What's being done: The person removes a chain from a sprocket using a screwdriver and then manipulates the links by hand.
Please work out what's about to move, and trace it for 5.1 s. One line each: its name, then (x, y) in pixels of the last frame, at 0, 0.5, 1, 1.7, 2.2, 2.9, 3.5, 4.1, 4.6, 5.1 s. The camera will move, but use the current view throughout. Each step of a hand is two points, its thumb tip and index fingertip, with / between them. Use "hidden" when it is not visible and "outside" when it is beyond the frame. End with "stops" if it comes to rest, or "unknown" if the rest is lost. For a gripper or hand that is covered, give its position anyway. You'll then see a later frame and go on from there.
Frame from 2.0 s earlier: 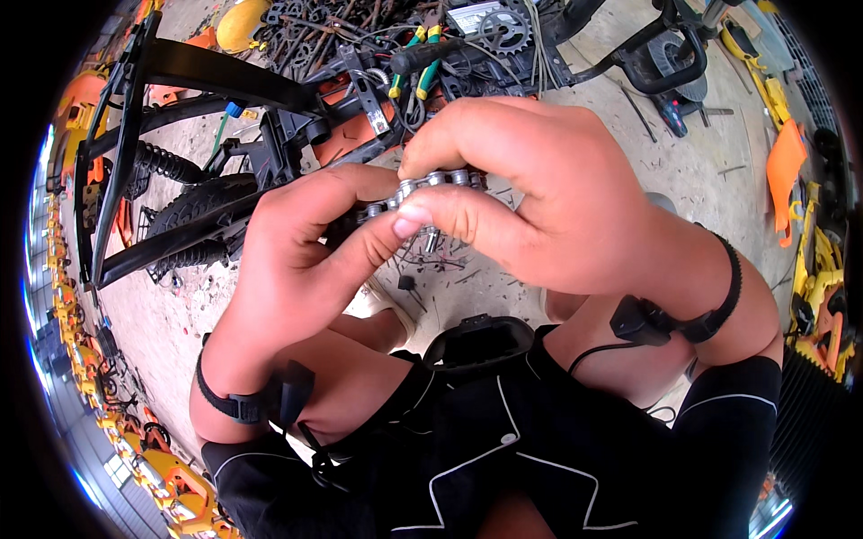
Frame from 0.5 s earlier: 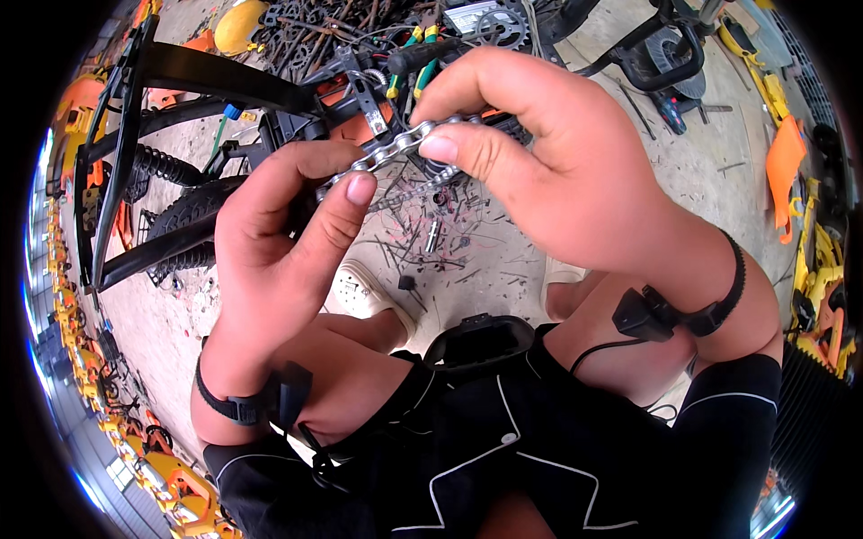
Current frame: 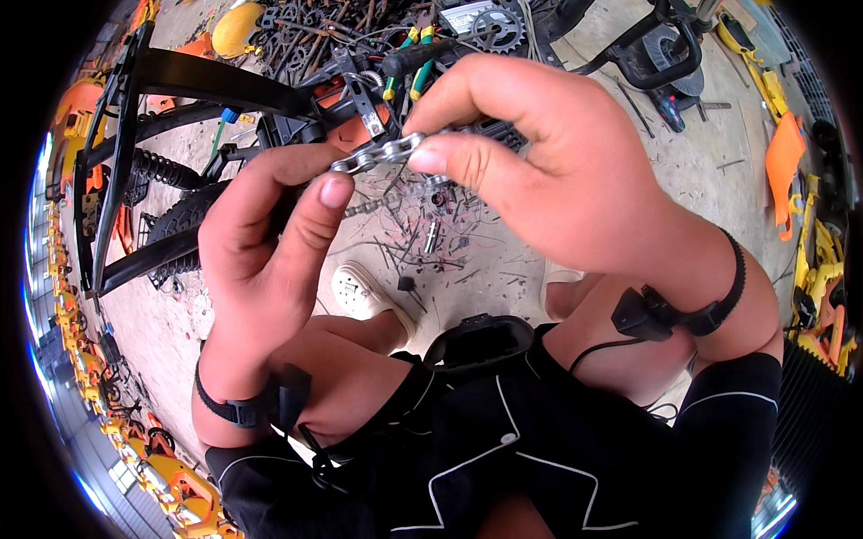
silver roller chain: (384, 152) (389, 155) (381, 162) (389, 171) (384, 163) (377, 171) (383, 173) (384, 173) (381, 161) (380, 177)
left hand: (346, 186)/(344, 170) (359, 195)/(354, 182) (345, 191)/(340, 172) (391, 206)/(384, 189) (368, 185)/(361, 178) (343, 194)/(342, 180) (369, 197)/(361, 174) (375, 201)/(372, 175) (369, 197)/(358, 175) (374, 202)/(365, 181)
right hand: (430, 162)/(429, 136) (435, 156)/(433, 134) (420, 170)/(420, 143) (409, 178)/(404, 159) (414, 173)/(414, 148) (415, 184)/(418, 154) (408, 189)/(418, 169) (408, 186)/(419, 167) (413, 168)/(415, 140) (407, 185)/(407, 159)

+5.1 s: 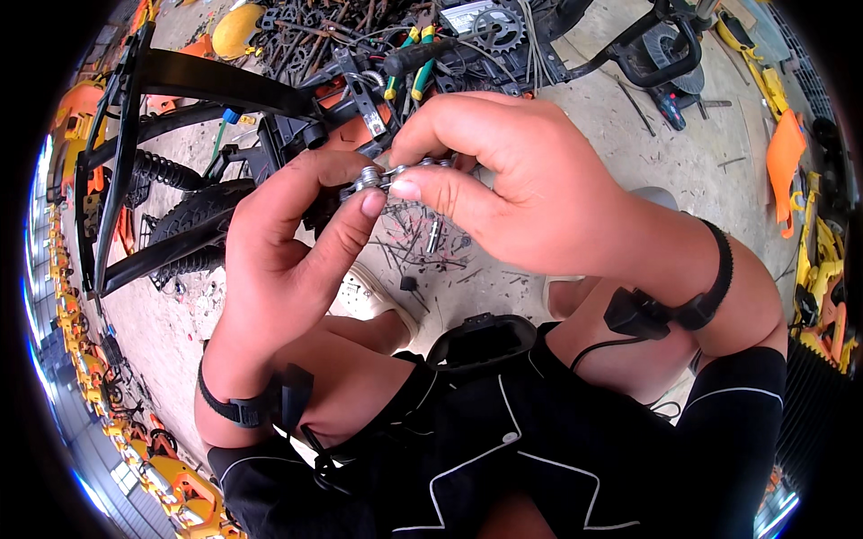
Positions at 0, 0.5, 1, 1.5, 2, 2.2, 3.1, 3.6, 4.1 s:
silver roller chain: (382, 177) (382, 177) (386, 178) (380, 173) (379, 177) (372, 172) (384, 162) (379, 174) (357, 167)
left hand: (375, 202)/(366, 180) (378, 205)/(367, 180) (373, 205)/(363, 177) (356, 196)/(346, 178) (367, 201)/(358, 183) (358, 198)/(349, 180) (366, 197)/(356, 182) (377, 200)/(370, 175) (363, 189)/(367, 167)
right hand: (408, 184)/(408, 158) (409, 181)/(410, 157) (408, 194)/(403, 165) (419, 192)/(410, 162) (412, 198)/(417, 176) (404, 189)/(411, 167) (421, 174)/(421, 150) (409, 185)/(411, 163) (379, 179)/(375, 150)

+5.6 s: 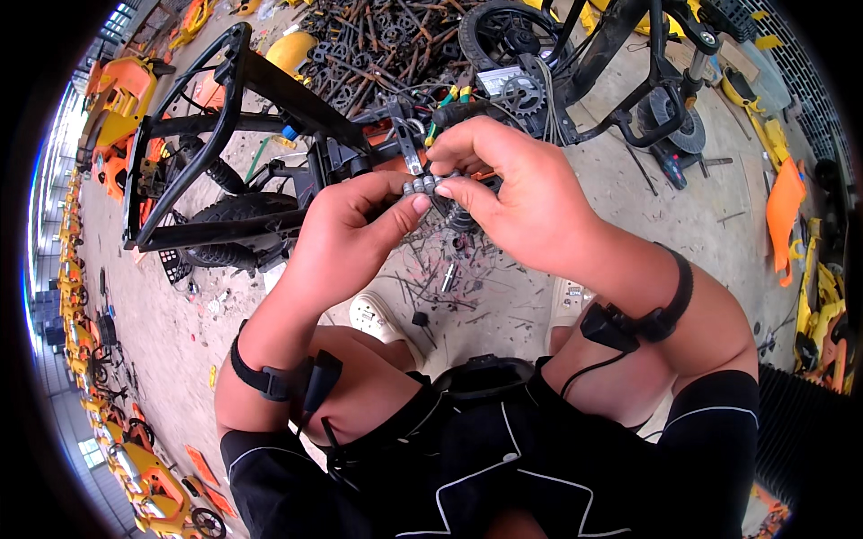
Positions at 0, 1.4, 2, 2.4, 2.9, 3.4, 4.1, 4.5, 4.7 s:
left hand: (427, 203)/(424, 194) (423, 190)/(423, 180) (430, 198)/(427, 180) (435, 209)/(431, 194) (437, 199)/(439, 185) (430, 183)/(428, 177) (430, 215)/(430, 207) (423, 197)/(430, 191) (417, 190)/(430, 189)
right hand: (449, 184)/(441, 150) (443, 176)/(434, 164) (453, 191)/(445, 176) (465, 186)/(441, 168) (445, 175)/(439, 159) (452, 179)/(440, 166) (457, 197)/(433, 123) (442, 183)/(445, 142) (439, 175)/(440, 146)

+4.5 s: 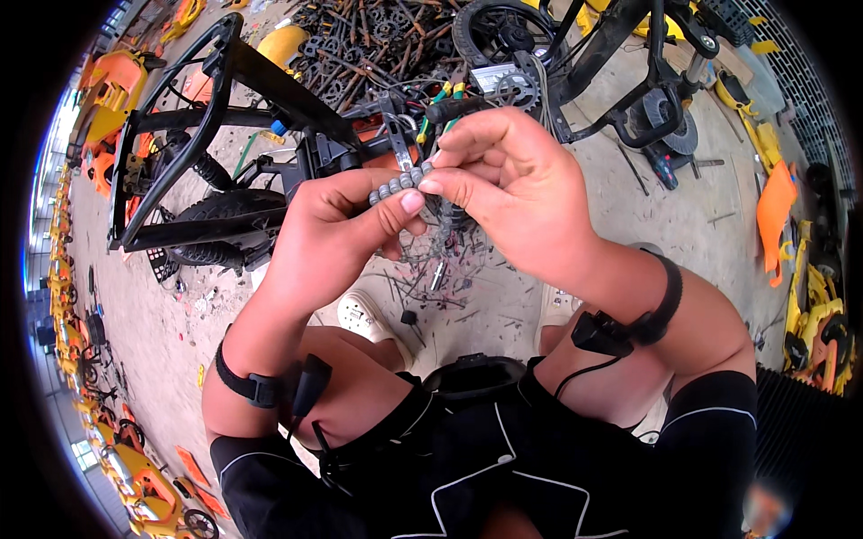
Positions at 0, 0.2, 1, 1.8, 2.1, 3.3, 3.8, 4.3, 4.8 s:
silver roller chain: (415, 178) (410, 172) (406, 177) (429, 172) (427, 166) (427, 177) (418, 166) (414, 156) (429, 194)
left hand: (418, 196)/(423, 190) (411, 189)/(424, 188) (385, 162)/(425, 200) (404, 156)/(425, 173) (401, 159)/(420, 175) (416, 188)/(429, 196) (403, 163)/(420, 181) (390, 155)/(409, 170) (413, 196)/(422, 211)
right hand: (438, 182)/(441, 139) (435, 174)/(437, 143) (434, 192)/(415, 149) (451, 193)/(419, 141) (451, 172)/(429, 122) (437, 178)/(426, 145) (428, 183)/(424, 157) (438, 181)/(425, 155) (446, 183)/(429, 156)

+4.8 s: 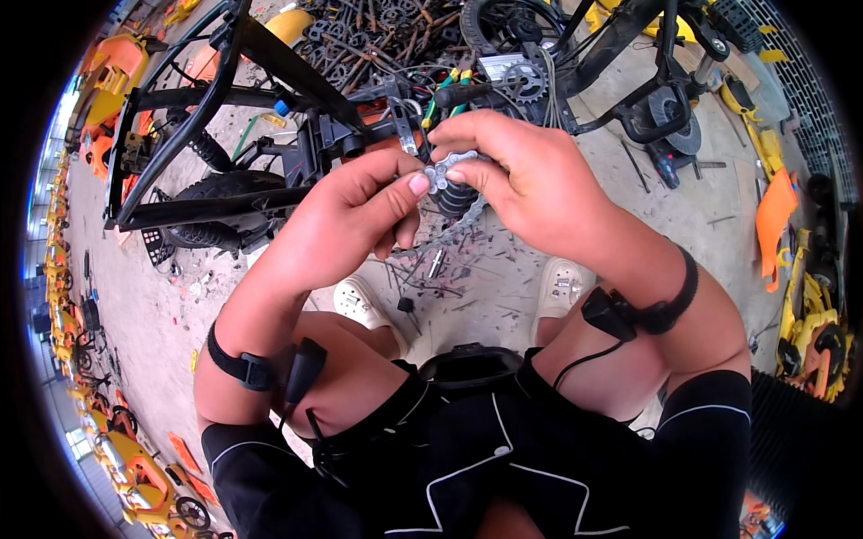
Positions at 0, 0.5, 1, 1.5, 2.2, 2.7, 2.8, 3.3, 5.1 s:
silver roller chain: (438, 175) (431, 155) (415, 184) (415, 187) (422, 180) (426, 177) (427, 175) (418, 182) (424, 159)
left hand: (422, 177)/(429, 193) (413, 154)/(428, 172) (404, 140)/(444, 179) (413, 138)/(442, 173) (417, 143)/(442, 188) (410, 134)/(444, 192) (410, 133)/(443, 189) (409, 134)/(437, 185) (403, 124)/(445, 185)
right hand: (456, 165)/(440, 136) (451, 165)/(446, 145) (449, 169)/(436, 156) (440, 176)/(430, 155) (456, 142)/(446, 139) (451, 154)/(440, 145) (449, 159)/(438, 149) (440, 173)/(429, 158) (451, 149)/(439, 139)

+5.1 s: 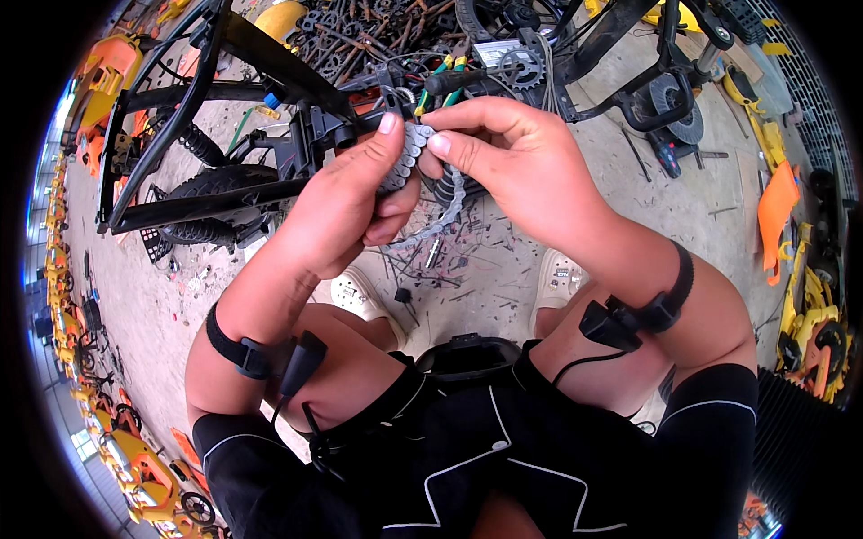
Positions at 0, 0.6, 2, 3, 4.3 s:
silver roller chain: (411, 150) (407, 182) (411, 176) (410, 176) (402, 162)
left hand: (388, 114)/(434, 176) (397, 137)/(428, 194) (413, 134)/(416, 195) (401, 123)/(436, 190) (397, 116)/(414, 179)
right hand: (439, 139)/(427, 128) (444, 158)/(425, 147) (448, 155)/(435, 121) (431, 148)/(417, 121) (436, 130)/(427, 127)

